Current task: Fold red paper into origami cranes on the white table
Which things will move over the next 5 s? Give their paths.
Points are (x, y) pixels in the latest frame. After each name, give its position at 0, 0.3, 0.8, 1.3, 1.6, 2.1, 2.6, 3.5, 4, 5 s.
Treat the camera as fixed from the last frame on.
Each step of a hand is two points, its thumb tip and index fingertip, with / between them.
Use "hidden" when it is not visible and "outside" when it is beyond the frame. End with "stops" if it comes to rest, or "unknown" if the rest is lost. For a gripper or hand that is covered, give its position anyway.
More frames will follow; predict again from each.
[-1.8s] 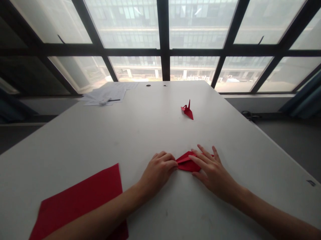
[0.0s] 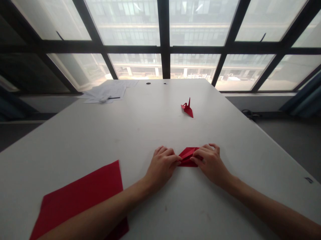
left hand: (179, 161)/(182, 161) (180, 160)/(183, 162) (180, 160)/(183, 162) (178, 165)/(190, 158) (178, 166)/(190, 160) (178, 165)/(189, 160) (178, 166)/(190, 158) (180, 166)/(190, 158) (176, 161)/(183, 149) (175, 179)/(179, 160)
right hand: (192, 158)/(195, 161) (194, 153)/(197, 158) (196, 153)/(198, 157) (195, 152)/(198, 157) (203, 148)/(203, 154) (197, 152)/(200, 156) (205, 146)/(203, 147) (199, 169)/(198, 149) (189, 176)/(185, 153) (188, 175)/(185, 152)

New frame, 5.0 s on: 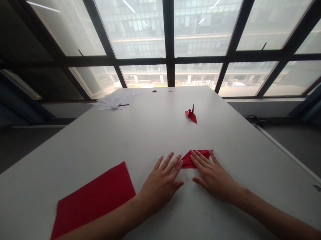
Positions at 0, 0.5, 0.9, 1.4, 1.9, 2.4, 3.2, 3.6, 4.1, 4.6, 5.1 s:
partly folded red paper: (193, 159) (192, 160) (195, 161) (195, 167) (196, 165) (193, 160) (195, 161) (194, 158) stops
left hand: (180, 181)/(184, 163) (176, 167)/(180, 164) (186, 166)/(189, 166) (184, 165)/(185, 157) (185, 163)/(186, 160) (185, 163)/(186, 164) (187, 167)/(188, 169) (186, 165)/(188, 166) (184, 161)/(189, 162) (184, 165)/(193, 164) (187, 167)/(193, 165)
right hand: (193, 178)/(190, 156) (193, 177)/(189, 156) (204, 157)/(197, 148) (201, 166)/(199, 164) (202, 165)/(200, 164) (198, 167)/(196, 164) (201, 169)/(200, 173) (200, 160)/(200, 165) (200, 158)/(200, 163) (199, 158)/(200, 162) (209, 164)/(200, 160)

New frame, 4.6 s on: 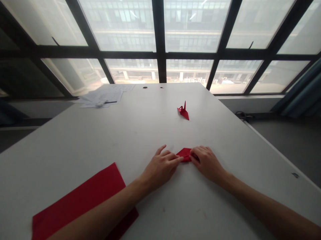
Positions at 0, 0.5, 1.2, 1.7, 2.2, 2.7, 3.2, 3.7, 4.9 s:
partly folded red paper: (186, 155) (188, 155) (189, 154) (188, 154) (186, 156) (189, 161) (180, 172) (183, 170) (182, 164)
left hand: (177, 164)/(185, 162) (179, 165)/(185, 162) (179, 166)/(185, 163) (184, 171)/(186, 155) (172, 185)/(165, 161) (186, 178)/(183, 158) (179, 170)/(186, 160) (184, 179)/(189, 160) (184, 175)/(184, 165)
right hand: (192, 155)/(192, 159) (201, 161)/(193, 157) (206, 164)/(200, 160) (189, 176)/(183, 154) (189, 175)/(183, 154) (190, 174)/(186, 160) (191, 172)/(183, 162) (190, 173)/(183, 154) (191, 163)/(188, 166)

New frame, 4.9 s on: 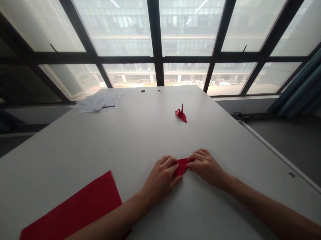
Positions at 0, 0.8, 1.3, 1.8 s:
left hand: (182, 178)/(183, 168) (179, 166)/(178, 170) (178, 163)/(177, 166) (177, 163)/(181, 161)
right hand: (189, 166)/(187, 169) (188, 161)/(190, 164) (194, 159)/(194, 161) (198, 157)/(197, 157)

